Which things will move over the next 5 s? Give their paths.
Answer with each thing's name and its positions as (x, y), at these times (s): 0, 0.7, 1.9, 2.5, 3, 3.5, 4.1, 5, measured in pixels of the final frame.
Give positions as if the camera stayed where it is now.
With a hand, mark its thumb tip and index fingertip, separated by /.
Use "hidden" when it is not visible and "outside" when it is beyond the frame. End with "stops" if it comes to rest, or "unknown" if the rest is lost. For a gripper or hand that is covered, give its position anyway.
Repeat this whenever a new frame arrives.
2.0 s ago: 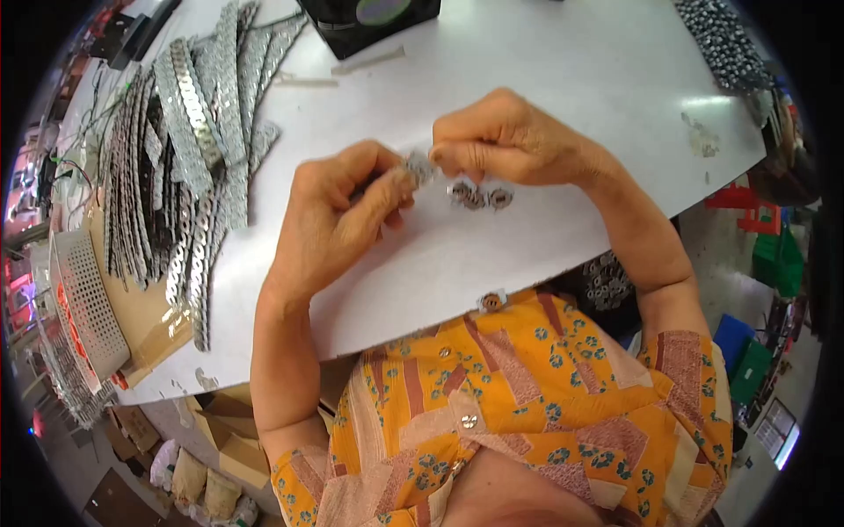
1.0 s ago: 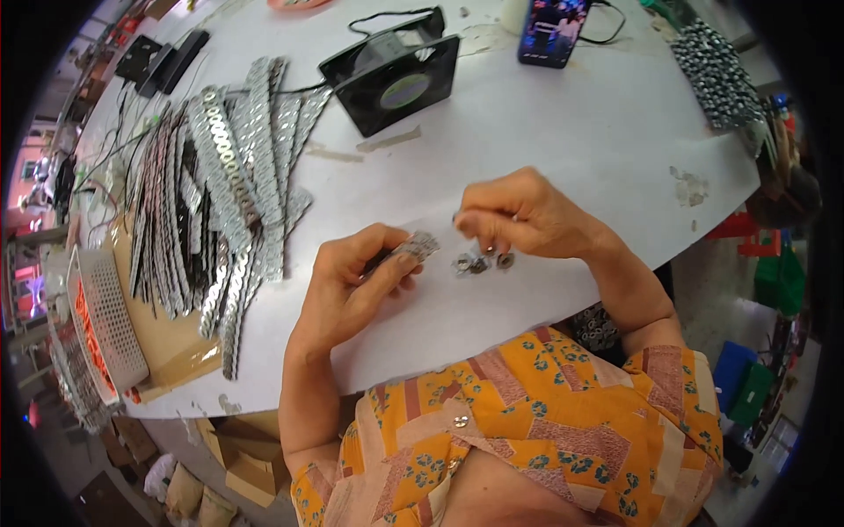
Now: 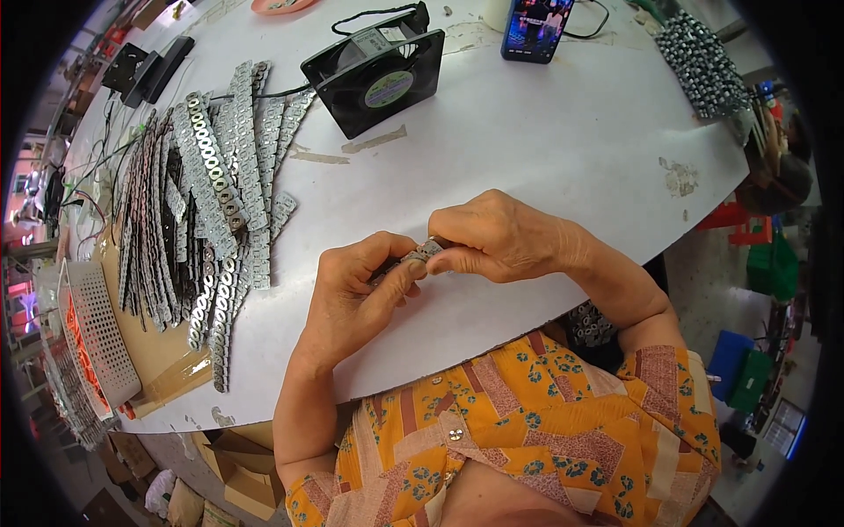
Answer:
silver strip of small circuit boards: (411, 258) (400, 230) (404, 253) (415, 277) (404, 222) (406, 222) (403, 257) (416, 259)
left hand: (419, 267)/(420, 263) (394, 240)/(398, 221) (407, 257)/(405, 252) (415, 262)/(414, 268) (397, 242)/(398, 214) (395, 239)/(400, 218) (398, 261)/(403, 247) (406, 252)/(411, 254)
right hand: (431, 262)/(460, 246) (421, 212)/(443, 235) (433, 241)/(446, 244) (433, 253)/(455, 259) (421, 211)/(439, 232) (424, 200)/(441, 226) (418, 248)/(447, 245) (423, 216)/(449, 251)

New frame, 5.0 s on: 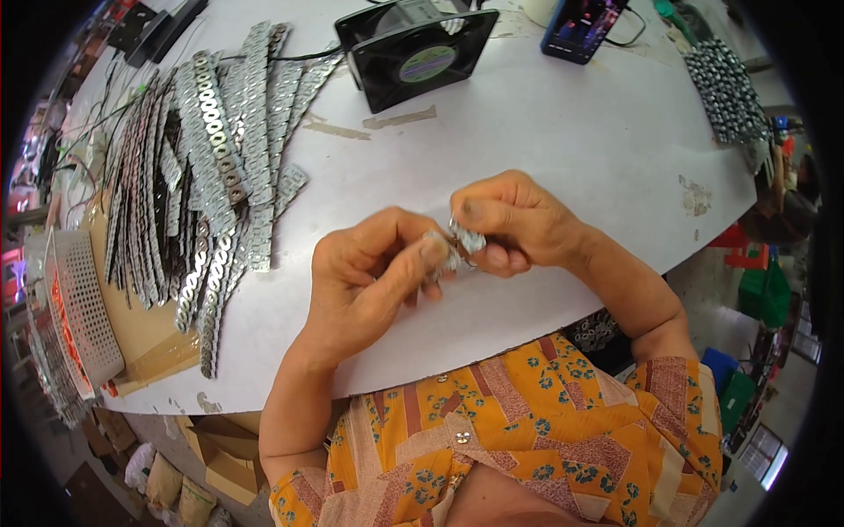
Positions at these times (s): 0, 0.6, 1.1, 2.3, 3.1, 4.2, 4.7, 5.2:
silver strip of small circuit boards: (443, 256) (431, 211) (407, 202) (416, 226) (436, 211) (433, 241) (413, 213) (428, 207)
small silver circuit board: (467, 238) (451, 204) (446, 207) (423, 325) stops
left hand: (434, 248)/(437, 250) (417, 226)/(424, 199) (397, 220)/(412, 189) (427, 232)/(434, 230) (418, 231)/(432, 206) (429, 248)/(429, 244) (415, 221)/(418, 205) (418, 222)/(422, 206)
right hand: (457, 209)/(479, 250) (455, 201)/(476, 221) (450, 207)/(469, 219) (458, 196)/(470, 236) (453, 192)/(475, 216) (451, 248)/(470, 240) (466, 177)/(476, 217) (454, 190)/(472, 222)

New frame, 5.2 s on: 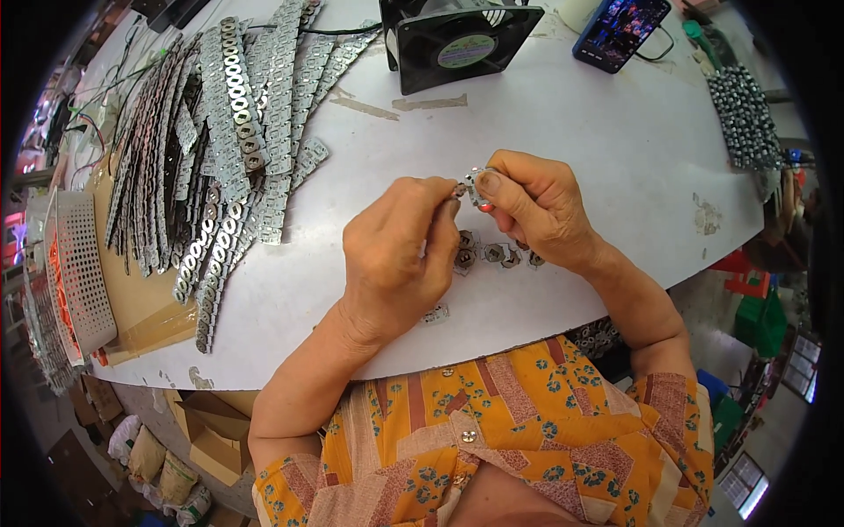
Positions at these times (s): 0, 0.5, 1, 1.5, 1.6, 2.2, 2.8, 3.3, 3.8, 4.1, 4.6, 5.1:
silver strip of small circuit boards: (456, 192) (461, 201) (461, 222) (465, 197) (467, 200) (461, 187) (461, 189) (468, 211) (453, 185) (456, 186) (457, 183) (450, 204)
left hand: (444, 206)/(452, 190) (441, 216)/(459, 191) (456, 228)/(450, 224) (448, 205)/(459, 190) (449, 208)/(459, 191) (446, 199)/(454, 181) (439, 205)/(458, 183) (458, 220)/(460, 219) (447, 201)/(456, 185) (441, 204)/(451, 177) (440, 192)/(452, 174) (452, 210)/(454, 203)
right hand: (484, 178)/(498, 213) (491, 195)/(500, 197) (480, 231)/(498, 230) (491, 176)/(498, 209) (489, 184)/(498, 214) (488, 176)/(499, 212) (485, 194)/(498, 199) (481, 219)/(498, 216) (490, 168)/(495, 205) (481, 177)/(490, 206) (481, 191)/(493, 200) (484, 209)/(495, 206)

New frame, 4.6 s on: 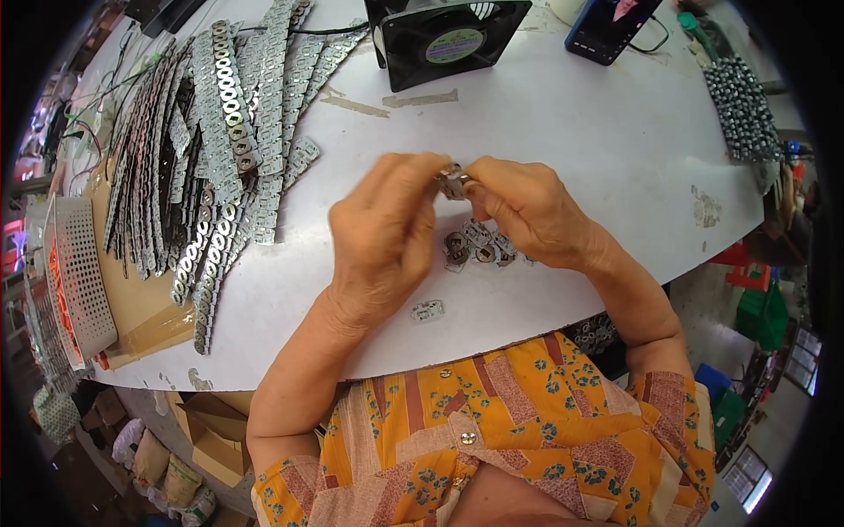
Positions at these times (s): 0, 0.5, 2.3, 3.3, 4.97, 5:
silver strip of small circuit boards: (446, 178) (440, 199) (457, 188) (449, 187) (464, 190) (463, 190)
left hand: (429, 188)/(440, 169) (442, 206)/(444, 198) (451, 203)/(458, 185) (443, 196)/(443, 186) (457, 191)/(460, 204) (455, 190)/(456, 202)
right hand: (470, 185)/(484, 195) (474, 203)/(486, 201) (485, 194)/(487, 201) (477, 170)/(482, 208) (479, 176)/(485, 225) (477, 174)/(484, 225)

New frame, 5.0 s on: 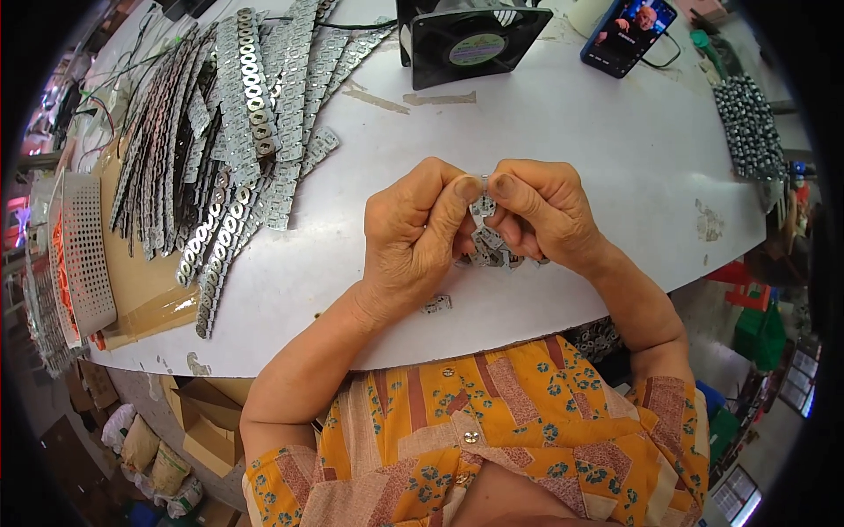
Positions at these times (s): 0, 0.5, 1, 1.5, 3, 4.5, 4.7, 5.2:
silver strip of small circuit boards: (252, 82) (252, 82) (253, 68) (277, 107) (387, 295) (366, 243) stops
left hand: (472, 188)/(472, 200) (472, 180)/(434, 175) (304, 118)/(276, 95) (303, 56)/(316, 44) (430, 266)/(435, 268) (448, 215)/(442, 211) (446, 211)/(453, 192) (443, 202)/(452, 184)
right hand: (493, 175)/(497, 223) (510, 165)/(530, 204) (502, 175)/(524, 198) (499, 173)/(523, 195) (494, 234)/(495, 241) (488, 170)/(488, 211) (486, 179)/(493, 208) (482, 177)/(488, 212)

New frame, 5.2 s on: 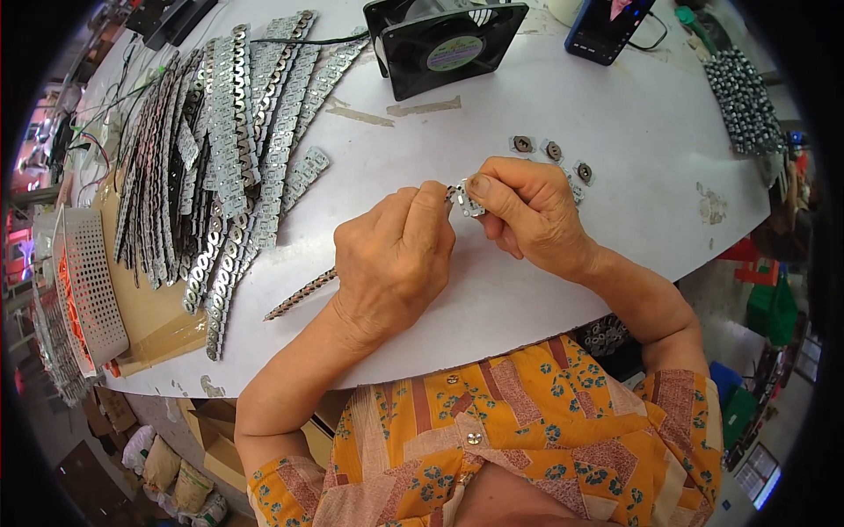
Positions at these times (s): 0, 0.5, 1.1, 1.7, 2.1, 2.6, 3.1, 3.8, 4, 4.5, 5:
silver strip of small circuit boards: (356, 260) (358, 256) (366, 260) (385, 274) (373, 253) (355, 261) (354, 259) (368, 238) (365, 249) (384, 248) (372, 261)
small silver circuit board: hidden hidden hidden hidden (460, 200) (464, 199) (463, 191) (460, 200) (468, 216) (517, 290) (517, 290)
left hand: (434, 214)/(440, 196) (432, 218)/(448, 191) (434, 233)/(453, 204) (446, 230)/(439, 243) (443, 221)/(440, 217) (428, 215)/(442, 202) (431, 216)/(440, 196) (416, 211)/(433, 183) (416, 225)/(451, 196) (435, 235)/(444, 218) (431, 241)/(431, 237)
right hand: (471, 185)/(481, 221) (475, 173)/(488, 207) (473, 214)/(485, 222) (472, 223)/(494, 243) (467, 189)/(485, 231) (465, 195)/(485, 224) (465, 183)/(480, 218) (464, 195)/(481, 222) (475, 184)/(494, 195) (475, 216)/(491, 233) (454, 245)/(481, 232)

